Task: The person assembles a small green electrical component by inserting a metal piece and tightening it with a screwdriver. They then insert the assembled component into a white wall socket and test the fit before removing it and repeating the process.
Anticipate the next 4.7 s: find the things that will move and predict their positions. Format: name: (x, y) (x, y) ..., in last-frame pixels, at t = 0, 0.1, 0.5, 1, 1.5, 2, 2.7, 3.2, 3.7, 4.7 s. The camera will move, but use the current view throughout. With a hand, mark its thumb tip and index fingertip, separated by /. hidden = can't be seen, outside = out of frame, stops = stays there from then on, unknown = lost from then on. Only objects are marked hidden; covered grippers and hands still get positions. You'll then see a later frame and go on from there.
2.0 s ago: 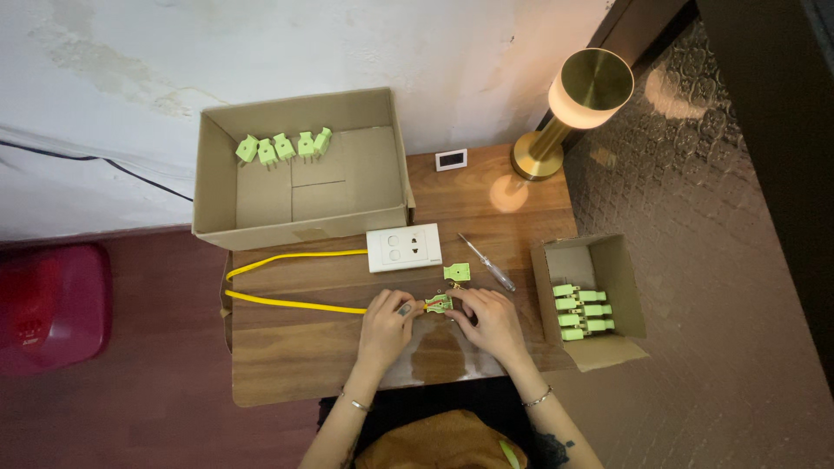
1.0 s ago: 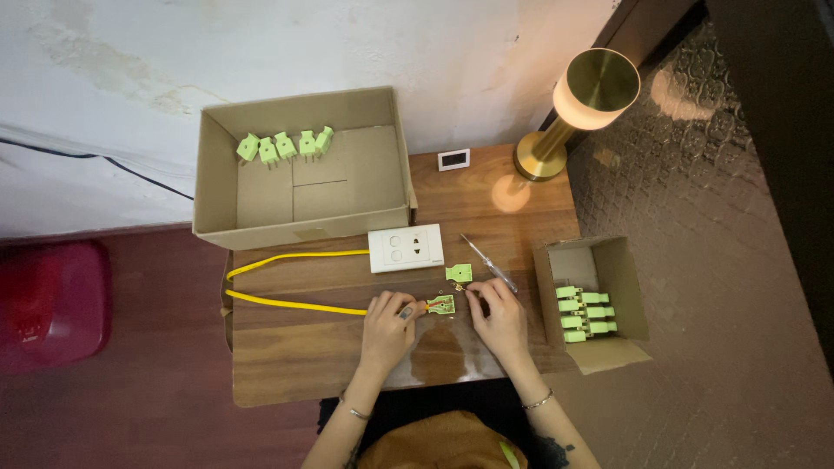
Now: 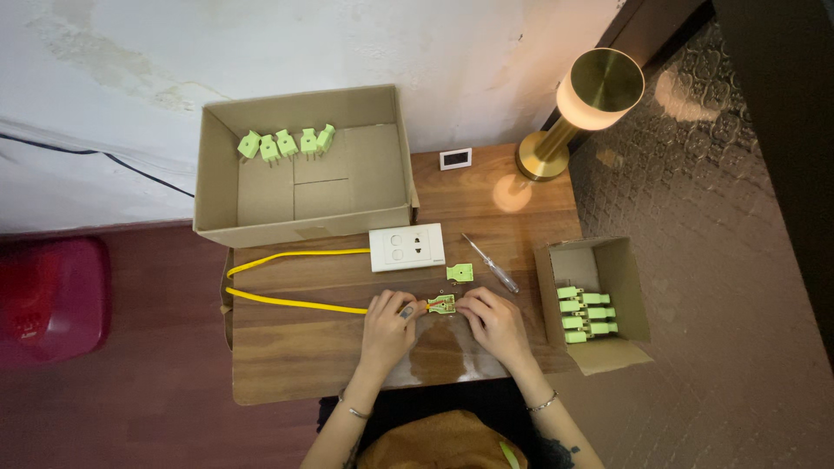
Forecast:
small metal plug prong: (461, 285) (461, 285) (461, 285) (461, 285) (461, 285) (458, 284) (455, 299) stops
right hand: (460, 308)/(458, 309) (462, 309)/(459, 309) (463, 307)/(457, 310) (453, 312)/(452, 308) (465, 299)/(462, 295) (466, 291)/(463, 286) (461, 298)/(457, 298) (464, 302)/(455, 304) (452, 307)/(452, 302) (453, 307)/(453, 300)

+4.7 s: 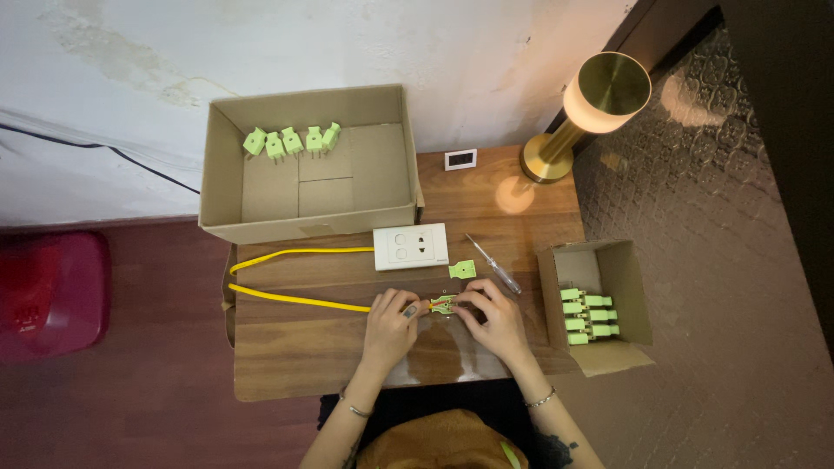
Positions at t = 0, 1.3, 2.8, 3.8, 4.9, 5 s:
green plug cover: (463, 270) (465, 272) (446, 305) stops
left hand: (418, 306)/(424, 310) (422, 306)/(421, 312) (416, 308)/(419, 315) (422, 309)/(424, 310) (442, 314)/(436, 313) (441, 313)/(434, 315)
right hand: (455, 307)/(455, 300) (472, 279)/(472, 261) (452, 316)/(450, 296) (451, 317)/(452, 297) (461, 318)/(460, 309) (462, 319)/(459, 312)

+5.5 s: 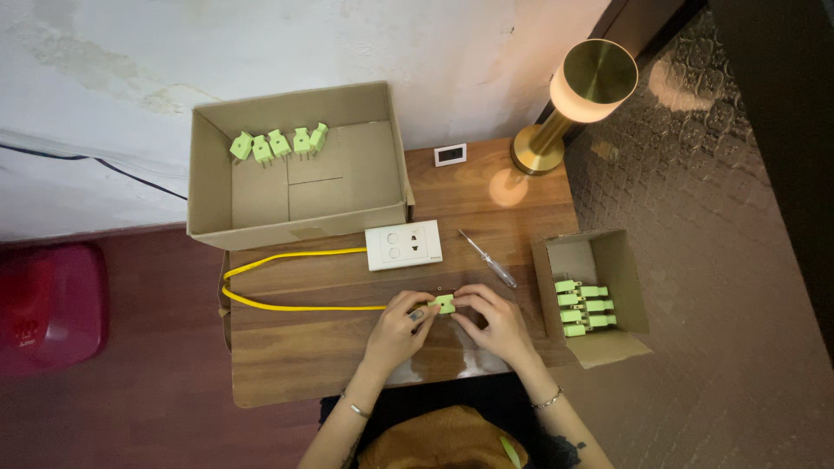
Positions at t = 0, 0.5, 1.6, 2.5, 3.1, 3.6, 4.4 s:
left hand: (432, 314)/(437, 312) (436, 313)/(437, 311) (436, 296)/(436, 291) (439, 311)/(443, 301) (438, 317)/(433, 312) (437, 318)/(441, 307) (439, 321)/(444, 316)

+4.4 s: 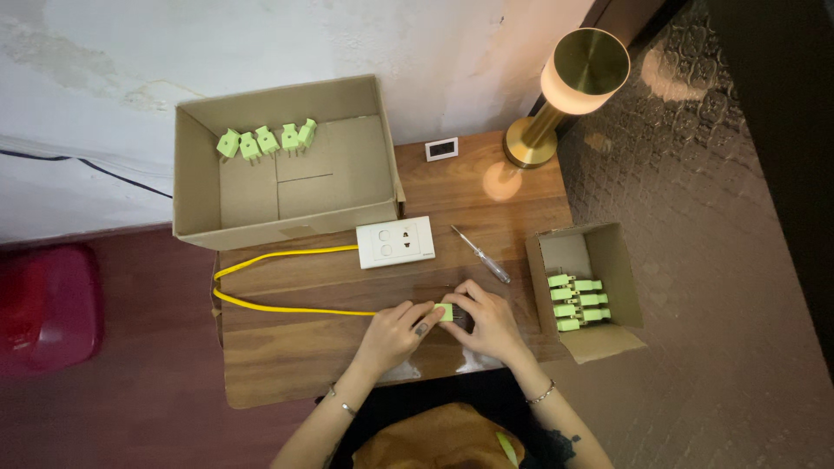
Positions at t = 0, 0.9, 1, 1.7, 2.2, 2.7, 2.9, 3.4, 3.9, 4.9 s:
green plug body: (443, 313) (433, 279) (434, 279) (441, 288) (441, 287) (438, 279) stops
green plug cover: (443, 311) (433, 279) (434, 279) (441, 288) (441, 287) (438, 279) stops
clear-handled screwdriver: (482, 255) (482, 255) (482, 255) (482, 255) (482, 255) (482, 255) (481, 258) (479, 299) (470, 304) (469, 301)
left hand: (432, 319)/(438, 314) (432, 290)/(429, 280) (432, 292)/(430, 280) (440, 303)/(440, 288) (439, 300)/(441, 285) (435, 289)/(434, 280) stops
right hand: (444, 325)/(444, 303) (449, 289)/(448, 285) (450, 289)/(450, 286) (446, 295)/(450, 295) (447, 291)/(454, 289) (484, 270)/(495, 256) (484, 274)/(492, 268) (490, 314)/(491, 305) (484, 317)/(481, 308) (479, 316)/(478, 299)

